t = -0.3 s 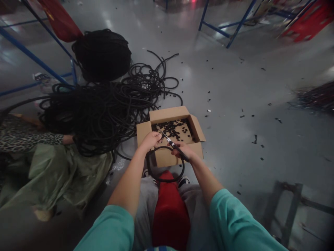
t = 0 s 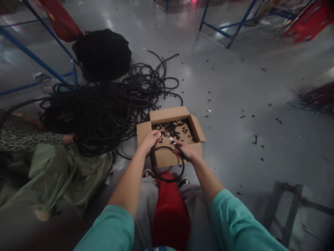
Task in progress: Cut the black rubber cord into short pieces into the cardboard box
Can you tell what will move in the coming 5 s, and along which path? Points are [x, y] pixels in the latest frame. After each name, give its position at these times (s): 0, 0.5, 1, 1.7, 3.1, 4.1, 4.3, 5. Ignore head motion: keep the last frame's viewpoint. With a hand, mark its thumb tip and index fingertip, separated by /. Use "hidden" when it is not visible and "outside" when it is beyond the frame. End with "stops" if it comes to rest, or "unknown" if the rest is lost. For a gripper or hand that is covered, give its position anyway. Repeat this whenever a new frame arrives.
left hand: [162, 133]/[162, 136] [163, 134]/[160, 134] [165, 134]/[161, 137] [163, 136]/[161, 134] [163, 139]/[165, 137] stops

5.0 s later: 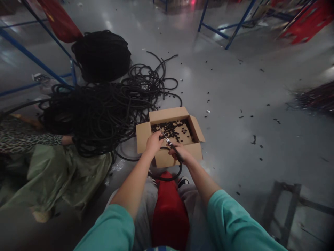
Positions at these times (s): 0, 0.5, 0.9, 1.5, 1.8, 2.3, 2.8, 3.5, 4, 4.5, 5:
left hand: [162, 139]/[163, 136] [162, 139]/[164, 137] [161, 138]/[163, 135] [160, 137]/[161, 134] [159, 134]/[159, 130] [160, 131]/[157, 130] [162, 135]/[160, 134] [162, 134]/[159, 131] [161, 136]/[159, 136] stops

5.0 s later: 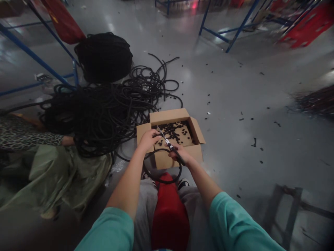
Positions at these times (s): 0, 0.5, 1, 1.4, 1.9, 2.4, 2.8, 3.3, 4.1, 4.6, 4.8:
left hand: [161, 138]/[160, 136] [162, 139]/[163, 137] [162, 139]/[164, 137] [163, 141]/[164, 138] [162, 139]/[163, 136] [161, 135]/[160, 130] [164, 134]/[160, 133] [164, 136]/[163, 136] stops

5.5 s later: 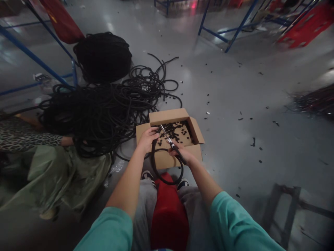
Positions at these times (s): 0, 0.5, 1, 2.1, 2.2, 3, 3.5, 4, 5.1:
looped black rubber cord: [168, 166] [165, 166] [164, 165] [161, 166] [160, 166] [162, 165] [164, 167] [165, 167] [161, 167]
left hand: [161, 134]/[159, 130] [165, 137]/[161, 136] [163, 136]/[159, 135] [162, 137]/[160, 140] stops

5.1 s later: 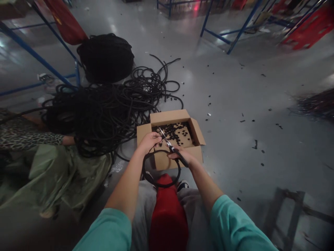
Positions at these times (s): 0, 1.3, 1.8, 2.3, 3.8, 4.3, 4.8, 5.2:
looped black rubber cord: [161, 168] [157, 168] [155, 168] [154, 168] [152, 168] [167, 168] [162, 168] [161, 169]
left hand: [163, 138]/[161, 139] [162, 140]/[161, 139] [161, 139]/[161, 137] [160, 140]/[161, 139] [160, 140]/[161, 138] [159, 135]/[157, 131] [162, 136]/[158, 134] [162, 136]/[159, 136]

